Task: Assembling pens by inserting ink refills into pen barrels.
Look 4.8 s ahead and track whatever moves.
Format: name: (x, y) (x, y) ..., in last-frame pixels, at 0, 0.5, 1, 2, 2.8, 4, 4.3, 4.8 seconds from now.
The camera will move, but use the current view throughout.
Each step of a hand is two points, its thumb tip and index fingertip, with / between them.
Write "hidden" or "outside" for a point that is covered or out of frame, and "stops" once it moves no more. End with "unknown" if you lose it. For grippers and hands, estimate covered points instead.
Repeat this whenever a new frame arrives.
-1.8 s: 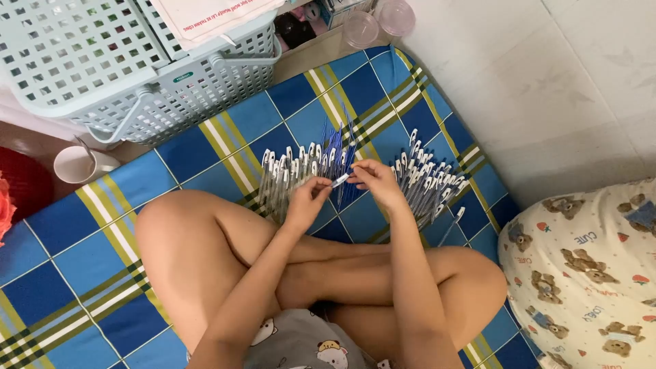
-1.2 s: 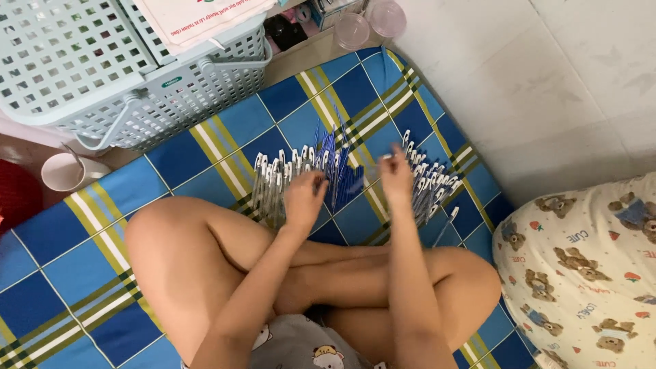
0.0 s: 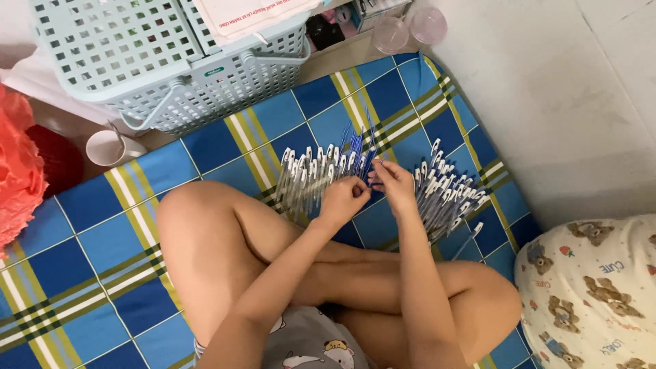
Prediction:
clear pen barrel with white clip: hidden (344, 175) (352, 178) (352, 181) (352, 179) (353, 184) (408, 176) (436, 179)
dark blue pen plunger: hidden hidden hidden hidden (385, 161) (374, 170) hidden hidden
left hand: (369, 190)/(365, 193) (350, 190)/(346, 181) (349, 190)/(351, 184) (346, 191)/(346, 185) (348, 183)/(352, 180) (350, 186)/(354, 183) (346, 187)/(345, 179) (332, 180)/(327, 166)
right hand: (376, 164)/(374, 163) (386, 163)/(389, 158) (396, 157)/(406, 150) (395, 161)/(395, 163) (398, 157)/(392, 153) (372, 166)/(373, 168) (408, 160)/(414, 157) (434, 166)/(443, 160)

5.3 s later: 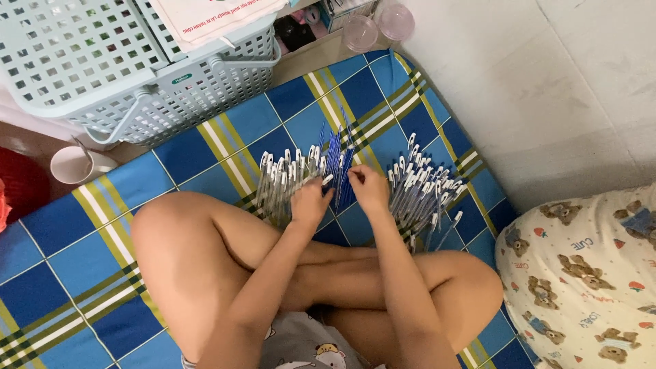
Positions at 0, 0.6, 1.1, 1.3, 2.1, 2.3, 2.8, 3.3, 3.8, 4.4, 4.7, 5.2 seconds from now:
clear pen barrel with white clip: (318, 188) (322, 193) (324, 190) (324, 190) (323, 190) (324, 190) (325, 191) (324, 190) (323, 190) (323, 192) (320, 189) (372, 176)
dark blue pen plunger: hidden hidden hidden hidden hidden hidden (359, 166) (353, 171) (345, 174) hidden hidden hidden
left hand: (333, 191)/(323, 191) (337, 194)/(332, 197) (333, 185)/(334, 183) (333, 187)/(333, 182) (334, 190)/(332, 182) (335, 190)/(332, 182) (336, 192)/(334, 183) (335, 191)/(333, 183) (334, 190)/(333, 182) (335, 191)/(335, 186) (330, 180)/(329, 179) (324, 179)/(318, 169)
right hand: (351, 172)/(350, 172) (346, 167)/(347, 168) (367, 156)/(373, 151) (369, 155)/(375, 150) (358, 160)/(361, 155) (365, 170)/(372, 166) (359, 173)/(355, 163) (358, 164)/(353, 162) (352, 170)/(347, 167) (337, 179)/(333, 177) (330, 183)/(327, 172) (372, 176)/(373, 171)

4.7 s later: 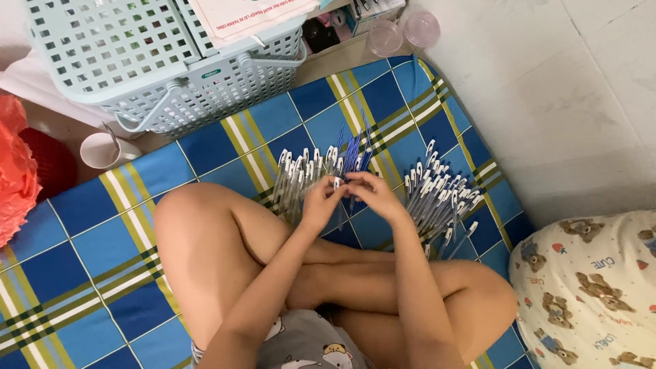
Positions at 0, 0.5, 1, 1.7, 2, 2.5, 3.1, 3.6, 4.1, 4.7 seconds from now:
clear pen barrel with white clip: (336, 192) (389, 182) hidden hidden hidden hidden hidden hidden hidden hidden
clear pen barrel with white clip: hidden hidden (321, 173) (342, 183) (349, 190) (346, 185) stops
left hand: (347, 183)/(345, 183) (340, 182)/(335, 172) (330, 181)/(326, 169) (342, 185)/(340, 185) (352, 196)/(349, 194) (350, 186)/(350, 183) stops
right hand: (347, 186)/(344, 175) (389, 183)/(390, 177) (434, 188)/(448, 190) (371, 167)/(373, 170) (370, 168)/(368, 169) (387, 165)/(394, 160) (389, 161)/(393, 154) (372, 181)/(379, 173) (385, 171)/(380, 157) (383, 165)/(382, 162)

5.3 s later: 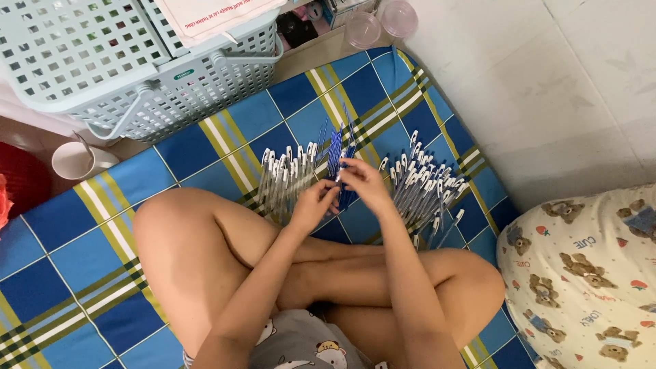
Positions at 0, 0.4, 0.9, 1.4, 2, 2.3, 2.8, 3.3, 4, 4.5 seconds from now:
clear pen barrel with white clip: (336, 184) (401, 173) hidden hidden hidden hidden hidden hidden hidden hidden
clear pen barrel with white clip: hidden hidden hidden hidden hidden hidden (309, 169) (319, 176) (326, 185) (326, 183)
thin blue ink refill: hidden hidden hidden hidden (353, 179) (355, 181) (356, 179) (359, 168) (362, 166) hidden
left hand: (338, 188)/(339, 189) (334, 190)/(337, 183) (325, 189)/(325, 185) (321, 170)/(314, 169) (347, 194)/(346, 194) (312, 175)/(305, 166) (312, 175)/(303, 180) (322, 182)/(317, 179) (329, 190)/(325, 188) (329, 188)/(325, 185)
right hand: (339, 172)/(340, 161) (398, 164)/(408, 154) (381, 178)/(377, 173) (386, 179)/(385, 177) (357, 162)/(351, 164) (362, 160)/(356, 161) (364, 161)/(361, 160) (376, 153)/(377, 150) (371, 155)/(373, 150) (353, 183)/(363, 177)

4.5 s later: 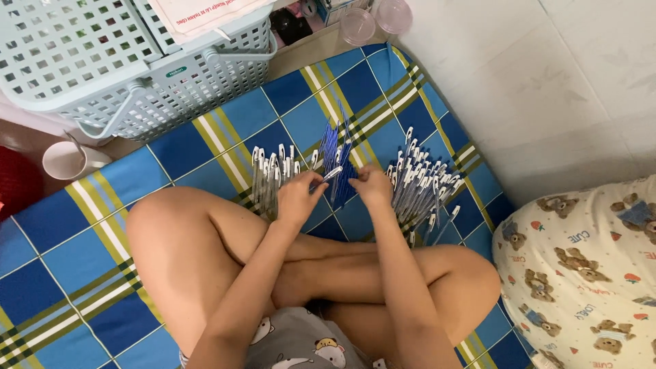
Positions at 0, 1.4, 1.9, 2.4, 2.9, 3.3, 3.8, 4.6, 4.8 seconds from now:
clear pen barrel with white clip: (322, 180) (324, 183) (334, 188) (329, 187) (417, 172) (406, 169) hidden hidden hidden
clear pen barrel with white clip: hidden hidden hidden hidden (310, 171) hidden hidden (320, 179) (324, 182)
thin blue ink refill: hidden hidden hidden hidden hidden hidden (340, 178) (355, 166) (357, 164)
left hand: (326, 185)/(321, 183) (328, 187)/(324, 185) (334, 194)/(332, 193) (334, 191)/(328, 189) (313, 174)/(308, 169) (311, 170)/(307, 171) (329, 184)/(326, 184) (323, 185)/(322, 176) (324, 185)/(328, 178)
right hand: (349, 180)/(359, 173) (353, 160)/(356, 165) (353, 166)/(351, 166) (331, 177)/(338, 178) (408, 165)/(423, 165) (400, 161)/(411, 154) (340, 163)/(339, 166) (361, 155)/(372, 149) (370, 153)/(381, 146)

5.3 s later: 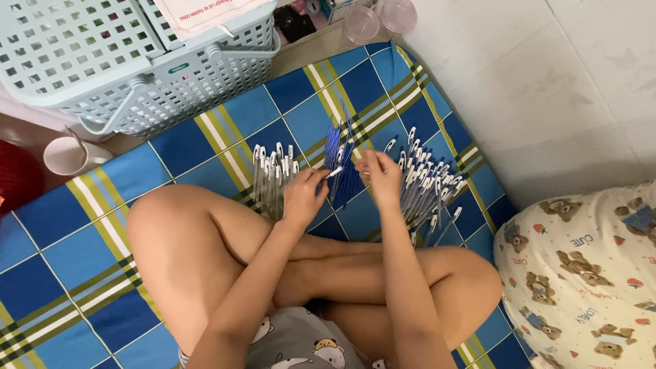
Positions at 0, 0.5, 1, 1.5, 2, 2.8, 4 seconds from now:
clear pen barrel with white clip: (324, 178) (325, 179) (324, 179) (323, 177) (324, 180) (342, 182) hidden
dark blue pen plunger: hidden hidden (357, 157) (351, 165) (349, 173) hidden hidden
left hand: (324, 181)/(328, 174) (325, 183)/(329, 175) (324, 183)/(329, 174) (320, 182)/(325, 173) (324, 184)/(329, 176) (335, 186)/(333, 178) (340, 187)/(336, 186)
right hand: (369, 150)/(363, 153) (355, 167)/(359, 166) (363, 157)/(358, 152) (367, 164)/(359, 160) (356, 165)/(354, 166) (342, 165)/(345, 166) (351, 158)/(350, 160)

